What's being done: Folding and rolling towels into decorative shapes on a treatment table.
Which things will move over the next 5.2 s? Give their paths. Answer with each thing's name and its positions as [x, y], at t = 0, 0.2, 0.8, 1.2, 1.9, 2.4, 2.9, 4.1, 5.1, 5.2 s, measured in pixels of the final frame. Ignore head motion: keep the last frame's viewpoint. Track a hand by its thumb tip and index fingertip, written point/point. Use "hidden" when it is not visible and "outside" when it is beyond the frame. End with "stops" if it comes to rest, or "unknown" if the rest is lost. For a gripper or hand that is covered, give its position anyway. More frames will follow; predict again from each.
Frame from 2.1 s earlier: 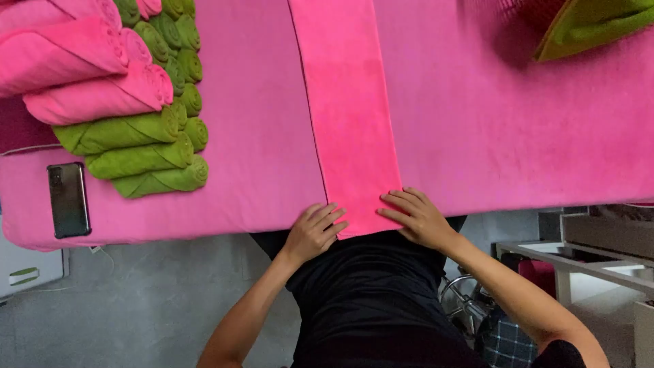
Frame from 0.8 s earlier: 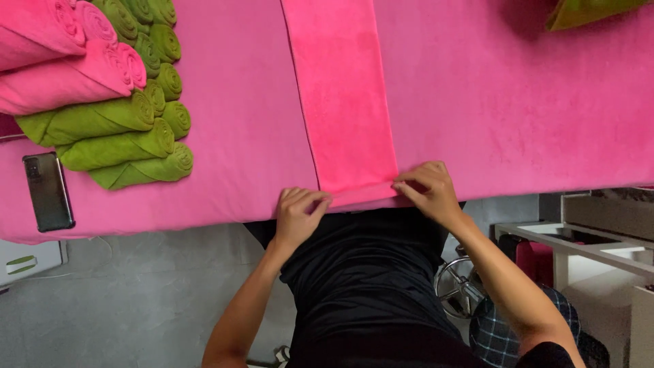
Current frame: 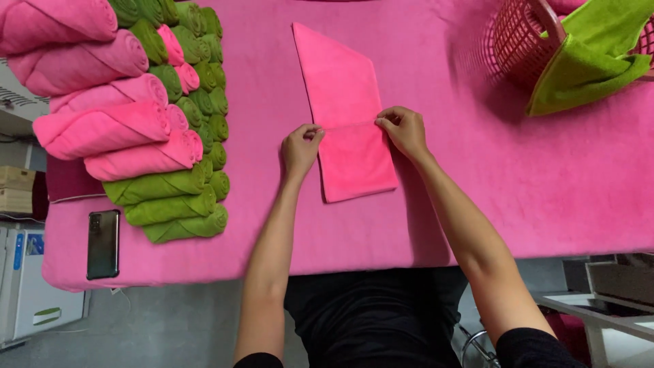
pink towel: [346, 118] [347, 117] [344, 115] [346, 116] [347, 117] [349, 128] [351, 163] [350, 157] stops
left hand: [322, 134]/[321, 129] [322, 134]/[317, 124] [355, 181]/[342, 154] [356, 200]/[361, 187] [335, 198]/[343, 194] [330, 209]/[338, 208] [331, 250]/[334, 249] [331, 229]/[321, 231] [347, 243]/[353, 226] [346, 242]/[353, 227]
right hand: [377, 121]/[377, 116] [377, 120]/[380, 110] [363, 176]/[361, 149] [373, 194]/[365, 184] [392, 188]/[382, 183] [397, 199]/[386, 197] [396, 243]/[389, 238] [385, 232]/[379, 230] [357, 252]/[350, 227] [359, 251]/[354, 226]

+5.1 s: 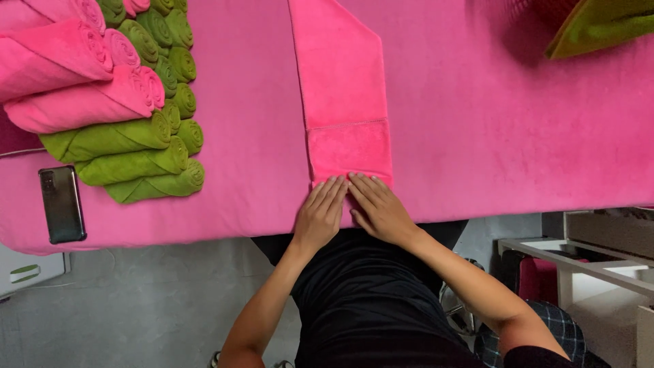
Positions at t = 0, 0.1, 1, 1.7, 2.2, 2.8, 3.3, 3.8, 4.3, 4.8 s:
pink towel: [344, 104] [344, 105] [344, 102] [346, 101] [344, 98] [344, 94] stops
left hand: [341, 200]/[348, 183] [339, 199]/[347, 184] [343, 186]/[348, 179] [325, 189]/[335, 183] [321, 180]/[316, 165] [318, 163]/[312, 155] [316, 158]/[311, 153] [318, 165]/[314, 158] [321, 176]/[314, 156] [318, 156]/[308, 146]
right hand: [351, 209]/[344, 183] [353, 208]/[348, 182] [357, 188]/[349, 175] [380, 184]/[367, 178] [384, 174]/[381, 160] [381, 157]/[388, 149] [379, 151]/[390, 145] [384, 156]/[394, 154] [391, 167]/[391, 148] [390, 143]/[393, 134]

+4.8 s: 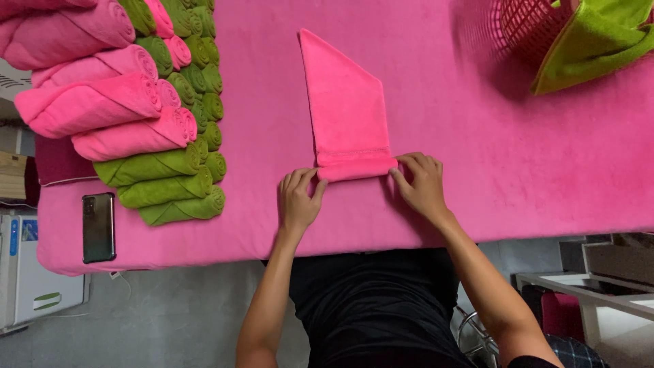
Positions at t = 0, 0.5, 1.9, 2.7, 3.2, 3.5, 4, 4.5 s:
pink towel: [347, 123] [345, 115] [348, 129] [355, 177] [357, 173] [355, 172] stops
left hand: [326, 181]/[318, 172] [319, 149]/[315, 161] [322, 183]/[326, 164] [335, 228]/[330, 206] [332, 216]/[328, 201] [329, 206]/[326, 196] [326, 201]/[321, 192] [328, 211]/[323, 187]
right hand: [391, 169]/[394, 161] [386, 143]/[395, 137] [387, 174]/[379, 155] [394, 215]/[397, 197] [393, 201]/[394, 191] [393, 201]/[395, 187] [385, 205]/[386, 186] [386, 190]/[387, 172]

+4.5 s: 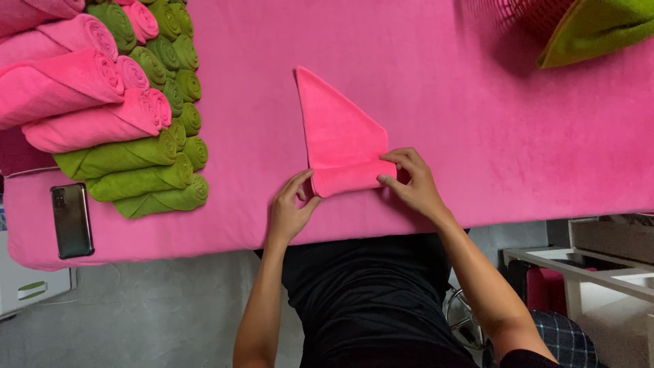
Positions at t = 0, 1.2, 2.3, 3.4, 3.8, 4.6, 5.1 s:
pink towel: [345, 153] [344, 145] [358, 196] [352, 185] [350, 181] [350, 189] [350, 193]
left hand: [319, 199]/[312, 173] [322, 175]/[309, 149] [334, 218]/[328, 204] [323, 146]/[316, 140] [332, 167]/[325, 161] [331, 206]/[324, 207] [331, 204]/[320, 199]
right hand: [378, 176]/[380, 157] [385, 150]/[385, 140] [394, 205]/[392, 183] [362, 194]/[356, 175] [359, 181]/[355, 153] [363, 212]/[353, 171] [360, 215]/[361, 177]

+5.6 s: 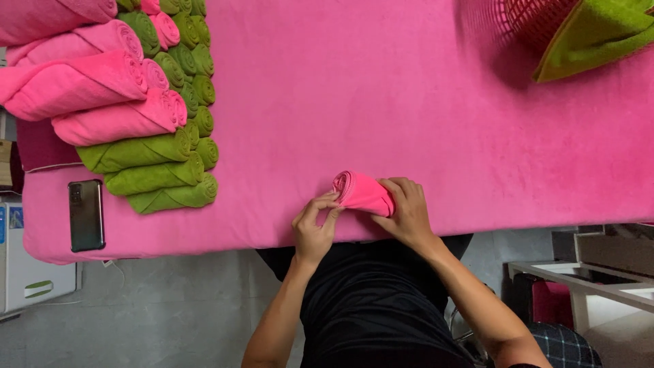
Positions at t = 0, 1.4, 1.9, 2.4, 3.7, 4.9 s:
pink towel: [364, 194] [369, 207] [369, 207] [370, 212] [370, 208] [363, 211]
left hand: [342, 205]/[337, 207] [371, 229]/[372, 228] [361, 231]/[366, 230] [375, 235]/[372, 234] [376, 227]/[359, 219] [359, 232]/[362, 194]
right hand: [372, 213]/[379, 179] [376, 212]/[368, 194] [376, 216]/[369, 191] [383, 215]/[373, 197] [372, 213]/[363, 191] [361, 241]/[338, 189]

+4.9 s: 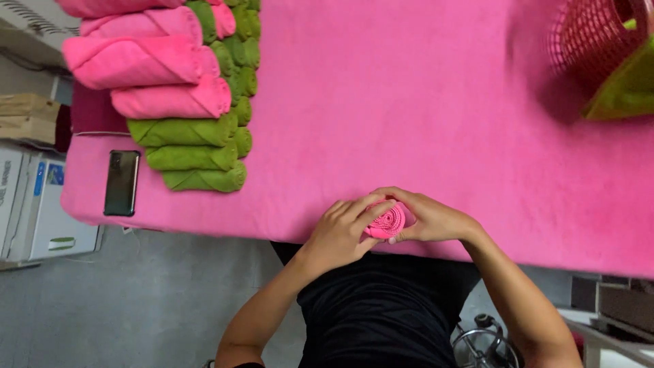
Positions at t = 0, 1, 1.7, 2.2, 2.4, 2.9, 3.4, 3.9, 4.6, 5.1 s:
pink towel: [386, 219] [117, 11] [120, 5] stops
green towel: [627, 87] [627, 87] [627, 87] outside outside hidden [482, 142] [464, 151] [456, 149] [555, 159]
left hand: [382, 238]/[392, 201] [45, 7]/outside [400, 179]/[401, 162] [397, 172]/[399, 158] [396, 170]/[398, 156] [404, 193]/[400, 167] [374, 189]/[373, 187] [374, 199]/[367, 207] [376, 198]/[372, 185] [383, 206]/[393, 196]
right hand: [382, 247]/[367, 193] [426, 176]/[419, 170] [506, 150]/[521, 135] outside outside [466, 173]/[490, 173] [395, 209]/[402, 210] [547, 90]/[562, 69] [562, 84]/[567, 72] [393, 205]/[385, 199]

